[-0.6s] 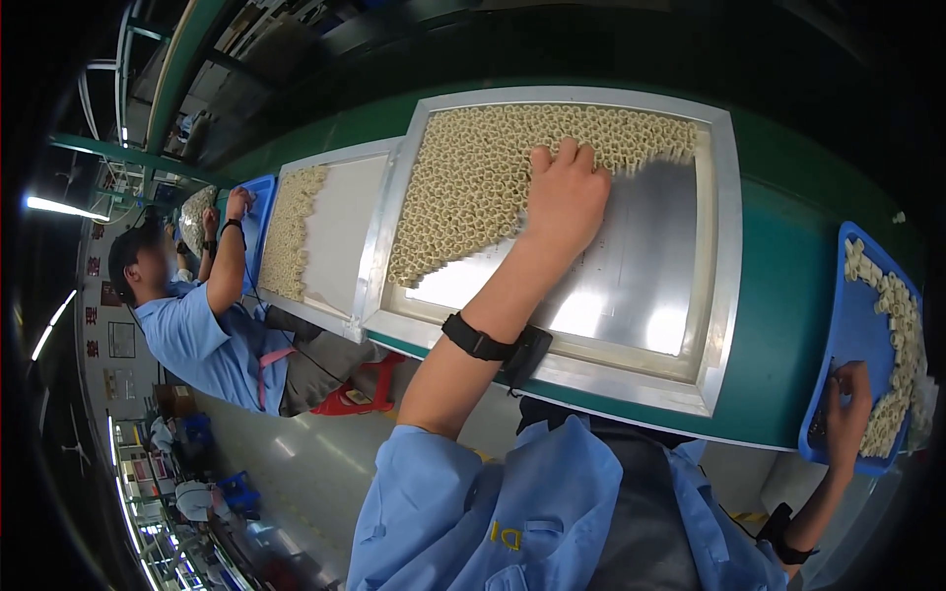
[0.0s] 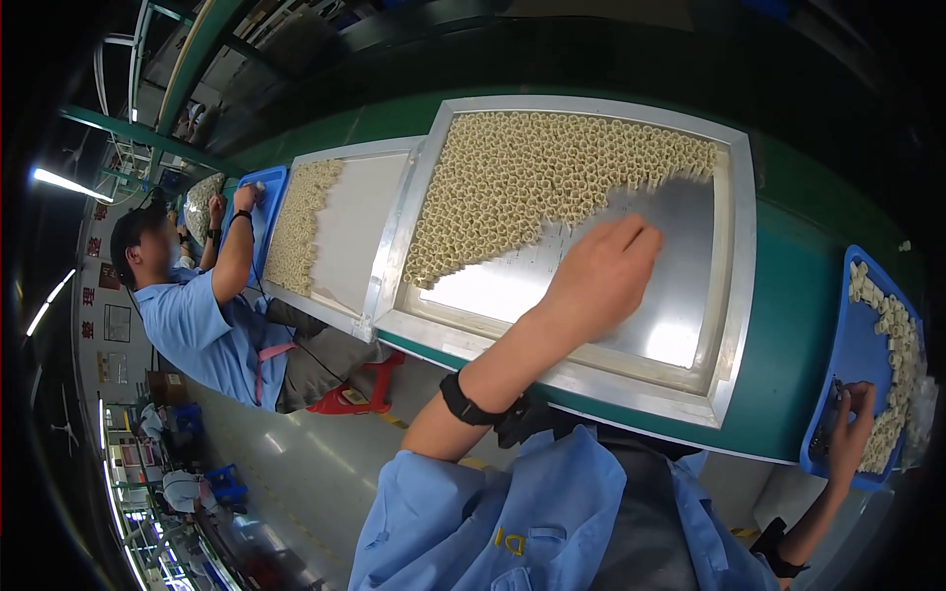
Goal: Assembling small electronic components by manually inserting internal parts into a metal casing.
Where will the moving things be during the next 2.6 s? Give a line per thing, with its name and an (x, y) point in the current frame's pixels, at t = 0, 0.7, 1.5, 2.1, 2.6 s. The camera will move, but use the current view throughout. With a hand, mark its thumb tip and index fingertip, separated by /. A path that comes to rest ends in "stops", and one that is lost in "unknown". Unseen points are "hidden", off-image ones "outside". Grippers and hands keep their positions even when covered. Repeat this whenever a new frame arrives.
small shiny metal insert: hidden (751, 366) (709, 402) (675, 413) (674, 416)
left hand: (638, 261)/(652, 243) (624, 367)/(637, 338) (641, 396)/(653, 374) (650, 415)/(654, 387) (650, 413)/(657, 389)
right hand: (850, 391)/(852, 394) (757, 382)/(756, 373) (714, 413)/(724, 392) (674, 435)/(693, 417) (673, 436)/(692, 419)

